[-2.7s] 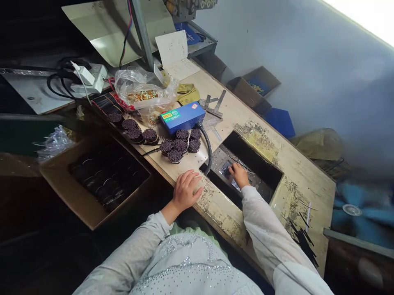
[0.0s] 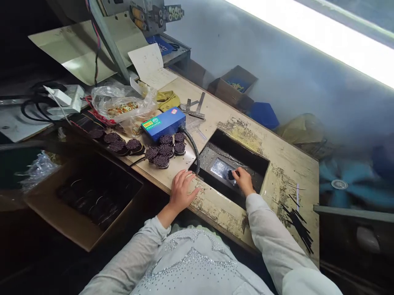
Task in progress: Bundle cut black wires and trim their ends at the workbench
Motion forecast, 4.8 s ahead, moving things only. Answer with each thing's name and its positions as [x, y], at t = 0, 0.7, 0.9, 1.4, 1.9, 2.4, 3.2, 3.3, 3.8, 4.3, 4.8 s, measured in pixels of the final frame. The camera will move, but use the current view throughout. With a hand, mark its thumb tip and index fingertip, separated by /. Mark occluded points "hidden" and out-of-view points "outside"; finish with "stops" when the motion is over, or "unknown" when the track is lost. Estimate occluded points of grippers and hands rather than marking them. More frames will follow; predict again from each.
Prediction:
bundle of cut black wires: [231, 175] [230, 172] [229, 173] [258, 173] [262, 181] [234, 172] [205, 195] [205, 195] [207, 195] [206, 195] [203, 189]
left hand: [198, 187]/[196, 175] [197, 186]/[196, 176] [197, 186]/[196, 176] [197, 185]/[197, 176] [197, 185]/[197, 176] [222, 196]/[221, 185] [220, 200]/[220, 190] [220, 200]/[221, 191] [220, 199]/[221, 194] [218, 199]/[219, 194] [216, 200]/[209, 186]
right hand: [233, 170]/[234, 173] [229, 169]/[231, 169] [229, 170]/[230, 170] [259, 167]/[261, 172] [266, 174]/[267, 179] [241, 170]/[240, 171] [213, 197]/[204, 189] [213, 197]/[204, 189] [213, 199]/[202, 190] [211, 199]/[201, 193] [207, 195]/[202, 194]

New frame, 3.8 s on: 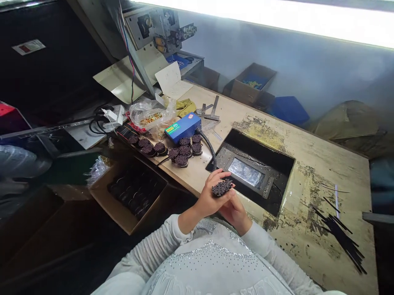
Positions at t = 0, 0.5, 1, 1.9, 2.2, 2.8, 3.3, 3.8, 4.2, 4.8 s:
bundle of cut black wires: [222, 188] [221, 188] [218, 183] [211, 188] [206, 187] [205, 190] stops
left hand: [234, 192]/[235, 188] [232, 192]/[233, 187] [229, 192]/[224, 181] [224, 198]/[227, 183] [223, 195]/[220, 190] [223, 197]/[214, 189] [220, 195]/[213, 188] [219, 196]/[214, 192] [218, 198]/[214, 192] [216, 200]/[212, 192]
right hand: [228, 192]/[218, 184] [227, 192]/[217, 187] [222, 188]/[217, 188] [215, 191]/[209, 196] [224, 192]/[223, 190] [213, 196]/[211, 194] [215, 190]/[216, 194] [215, 190]/[217, 192] [220, 188]/[220, 195] [221, 193]/[217, 194]

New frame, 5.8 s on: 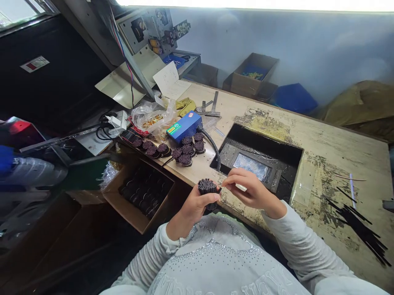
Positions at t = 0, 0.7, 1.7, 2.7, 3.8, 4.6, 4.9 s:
bundle of cut black wires: [207, 188] [211, 192] [212, 197] [211, 191] [201, 175] stops
left hand: [220, 197]/[217, 190] [227, 201]/[221, 195] [227, 207]/[224, 203] [210, 198]/[222, 198] [200, 180]/[202, 171] [201, 180]/[200, 171] [201, 179]/[202, 174]
right hand: [228, 187]/[222, 189] [224, 196]/[222, 197] [222, 201]/[228, 202] [210, 187]/[209, 191] [202, 181]/[200, 175] stops

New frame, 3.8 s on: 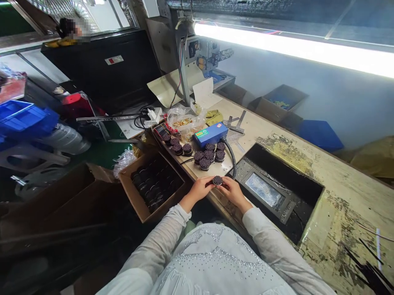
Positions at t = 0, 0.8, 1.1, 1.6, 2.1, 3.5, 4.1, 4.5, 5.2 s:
bundle of cut black wires: [217, 181] [217, 181] [216, 179] [215, 180] [214, 180] hidden hidden hidden [190, 165]
left hand: [215, 186]/[218, 178] [216, 185]/[217, 177] [216, 185]/[218, 181] [215, 186]/[217, 180] [218, 187]/[215, 179] [158, 268]/[155, 265] unknown

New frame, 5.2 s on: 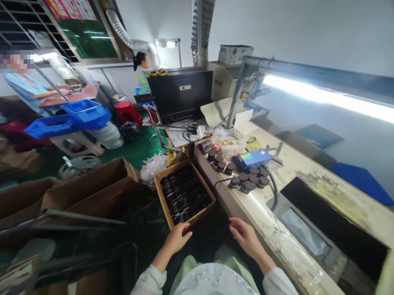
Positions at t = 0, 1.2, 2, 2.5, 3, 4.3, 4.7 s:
bundle of cut black wires: hidden hidden [195, 147] [202, 187] [228, 195] [256, 208] [264, 211]
thin metal scraper strip: [279, 177] [279, 177] [279, 177] [279, 173] hidden [308, 220] [329, 238]
left hand: [188, 236]/[189, 228] [208, 145]/[205, 143] [193, 143]/[197, 145] [204, 186]/[205, 184] [232, 198]/[232, 196] [263, 213]/[261, 210] [273, 218]/[268, 213]

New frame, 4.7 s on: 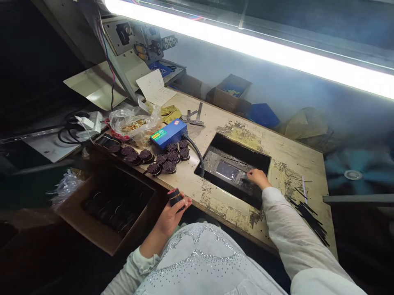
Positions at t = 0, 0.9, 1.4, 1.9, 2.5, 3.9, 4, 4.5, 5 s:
bundle of cut black wires: [176, 198] [176, 198] [182, 202] [192, 194] [193, 188] [189, 185] [189, 185] [191, 181] [191, 182]
thin metal scraper strip: [244, 175] [202, 140] [199, 142] stops
left hand: [185, 201]/[183, 196] [188, 205]/[185, 199] [193, 216]/[190, 211] [175, 209]/[199, 194] [204, 186]/[203, 183] [195, 191]/[196, 179] [195, 190]/[196, 179] [194, 181]/[194, 177] [193, 179]/[192, 179]
right hand: [250, 175]/[247, 176] [205, 140]/[204, 138] [188, 219]/[174, 198] [194, 188]/[196, 187] [204, 186]/[200, 184] [187, 182]/[189, 181] [188, 182]/[189, 179] [187, 185]/[186, 176] [187, 185]/[184, 179]

